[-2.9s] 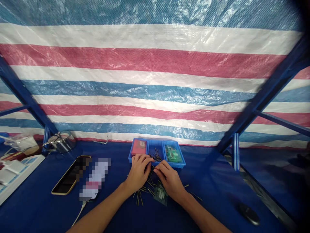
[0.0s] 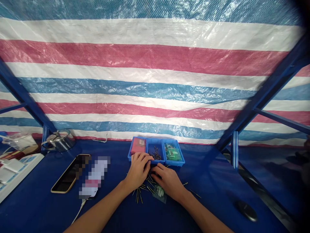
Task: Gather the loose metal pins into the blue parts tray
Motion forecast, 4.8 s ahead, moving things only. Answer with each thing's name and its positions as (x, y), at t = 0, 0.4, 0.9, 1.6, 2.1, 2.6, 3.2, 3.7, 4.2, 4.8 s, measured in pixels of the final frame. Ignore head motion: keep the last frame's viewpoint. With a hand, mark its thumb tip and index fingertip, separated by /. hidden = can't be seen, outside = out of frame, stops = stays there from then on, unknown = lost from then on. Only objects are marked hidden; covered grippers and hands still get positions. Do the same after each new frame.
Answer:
thin metal pin: hidden (152, 172) (155, 168) (155, 165) (158, 165) (156, 164) (156, 163) (155, 164) (155, 165) (156, 162)
right hand: (153, 174)/(152, 173) (155, 173)/(155, 175) (158, 169)/(156, 170) (159, 165)/(155, 168) (160, 163)/(161, 169) (160, 164)/(157, 165) (161, 162)/(157, 162) (159, 165)/(159, 167) (157, 165)/(160, 167) (160, 164)/(157, 165)

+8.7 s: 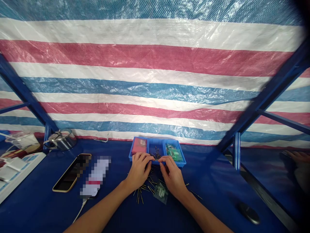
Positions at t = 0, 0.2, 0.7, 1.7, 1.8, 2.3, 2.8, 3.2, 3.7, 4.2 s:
thin metal pin: hidden hidden hidden hidden hidden (154, 172) (154, 170) (155, 172) (154, 169) (156, 164)
right hand: (162, 163)/(158, 162) (162, 163)/(159, 161) (161, 164)/(158, 161) (157, 169)/(153, 166) (157, 171)/(153, 168) (157, 173)/(157, 173) (158, 172)/(157, 173) (158, 173)/(157, 174) (158, 171)/(158, 173) (158, 168)/(160, 171)

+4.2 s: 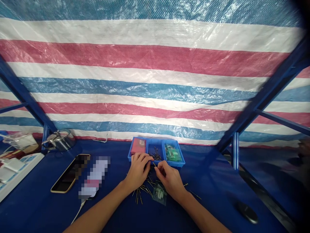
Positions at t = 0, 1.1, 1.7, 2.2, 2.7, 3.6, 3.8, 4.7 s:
thin metal pin: hidden hidden hidden hidden hidden (153, 174) (153, 172) (153, 167)
right hand: (157, 168)/(159, 172) (155, 169)/(159, 173) (155, 169)/(157, 173) (156, 167)/(157, 170) (155, 172)/(154, 171) (157, 174)/(156, 174) (157, 174)/(157, 175) (155, 171)/(157, 175)

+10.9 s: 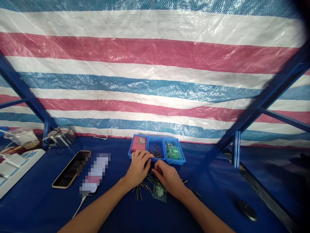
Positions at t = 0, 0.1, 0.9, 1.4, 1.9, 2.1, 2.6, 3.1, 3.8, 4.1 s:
right hand: (154, 169)/(156, 171) (155, 169)/(156, 171) (154, 168)/(155, 172) (154, 169)/(155, 172) (154, 169)/(155, 172) (154, 169)/(155, 172) (154, 169)/(155, 172) (153, 170)/(155, 173) (156, 167)/(152, 168) (157, 165)/(151, 163)

